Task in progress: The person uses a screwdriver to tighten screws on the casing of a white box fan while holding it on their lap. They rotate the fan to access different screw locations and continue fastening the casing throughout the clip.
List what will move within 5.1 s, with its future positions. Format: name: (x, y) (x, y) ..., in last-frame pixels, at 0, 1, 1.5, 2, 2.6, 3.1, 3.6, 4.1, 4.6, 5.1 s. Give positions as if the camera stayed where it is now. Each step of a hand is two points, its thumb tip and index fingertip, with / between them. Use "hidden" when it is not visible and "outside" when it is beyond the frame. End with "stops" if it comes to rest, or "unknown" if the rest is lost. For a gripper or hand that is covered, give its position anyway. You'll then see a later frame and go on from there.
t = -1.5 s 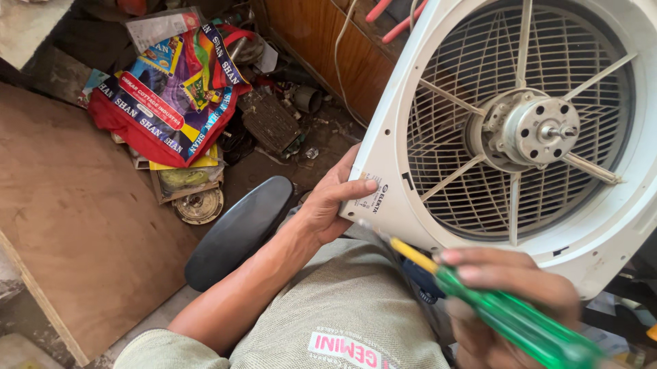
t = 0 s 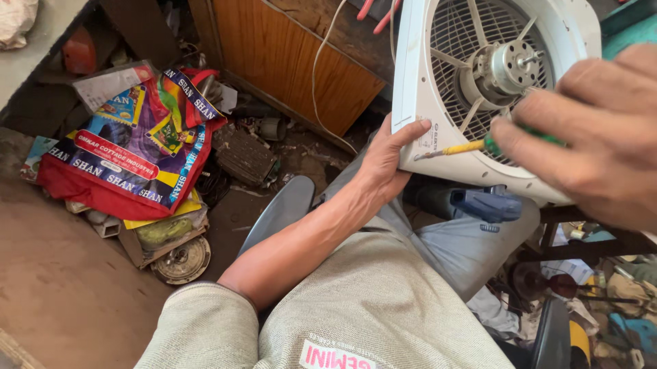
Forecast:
white box fan: (498, 80) (494, 78) (509, 76) (522, 90) (517, 99) (512, 102) (509, 105) stops
green and yellow screwdriver: (491, 145) (490, 138) (474, 157) (466, 176) (459, 171) (457, 179) (440, 171) (454, 183) (437, 174) (451, 174)
left hand: (424, 126)/(417, 107) (419, 126)/(414, 104) (420, 133)/(416, 105) (420, 142)/(416, 112) (416, 144)/(413, 113) (416, 146)/(411, 115) stops
right hand: (547, 156)/(511, 123) (535, 152)/(507, 121) (502, 168)/(517, 153) (506, 200)/(520, 187) (500, 189)/(513, 184) (499, 191)/(509, 184) (486, 188)/(499, 179) (486, 197)/(517, 199) (494, 193)/(497, 177) (490, 186)/(506, 184)

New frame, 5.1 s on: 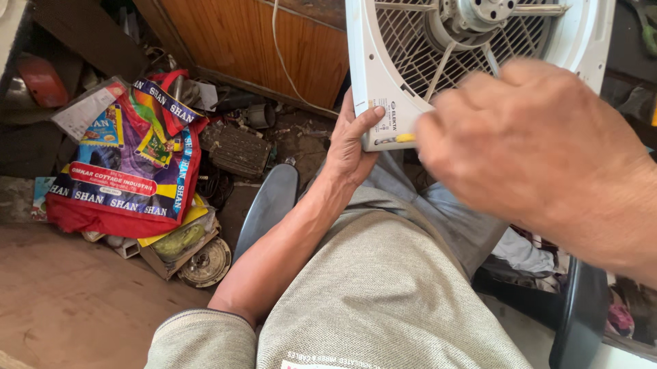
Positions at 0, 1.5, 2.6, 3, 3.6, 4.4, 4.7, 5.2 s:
white box fan: (472, 31) (480, 27) (417, 47) (430, 49) (415, 58) (426, 53) (418, 51) (403, 54)
green and yellow screwdriver: (410, 137) hidden (589, 143) (567, 137) (547, 138) (550, 143) (549, 140) outside
left hand: (379, 112)/(370, 78) (372, 118)/(364, 84) (334, 138)/(327, 116) (309, 140)/(298, 122) (290, 139)/(284, 122) (319, 140)/(304, 121) (345, 175)/(341, 156) (374, 181)/(373, 171)
right hand: (456, 137)/(472, 130) outside (575, 158)/(569, 151) (571, 157)/(545, 148) (552, 167)/(527, 153) (545, 167)/(521, 163) (546, 165)/(526, 157) (650, 179)/outside

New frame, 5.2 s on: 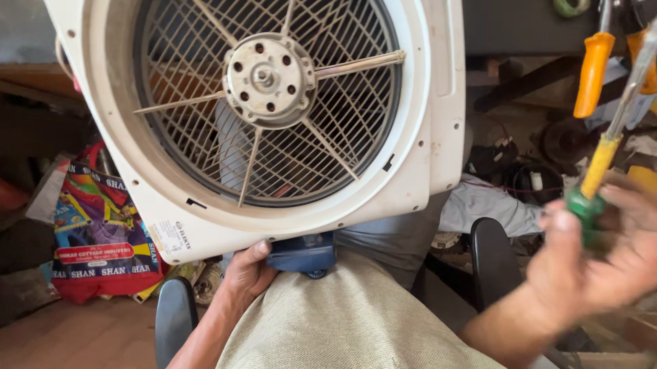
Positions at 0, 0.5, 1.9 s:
green and yellow screwdriver: (604, 159) (478, 290) (355, 286)
left hand: (267, 246)/(279, 221) (272, 238)/(287, 218) (272, 233)/(290, 212)
right hand: (561, 214)/(589, 202) (553, 311)/(524, 263) (383, 350)/(357, 353)

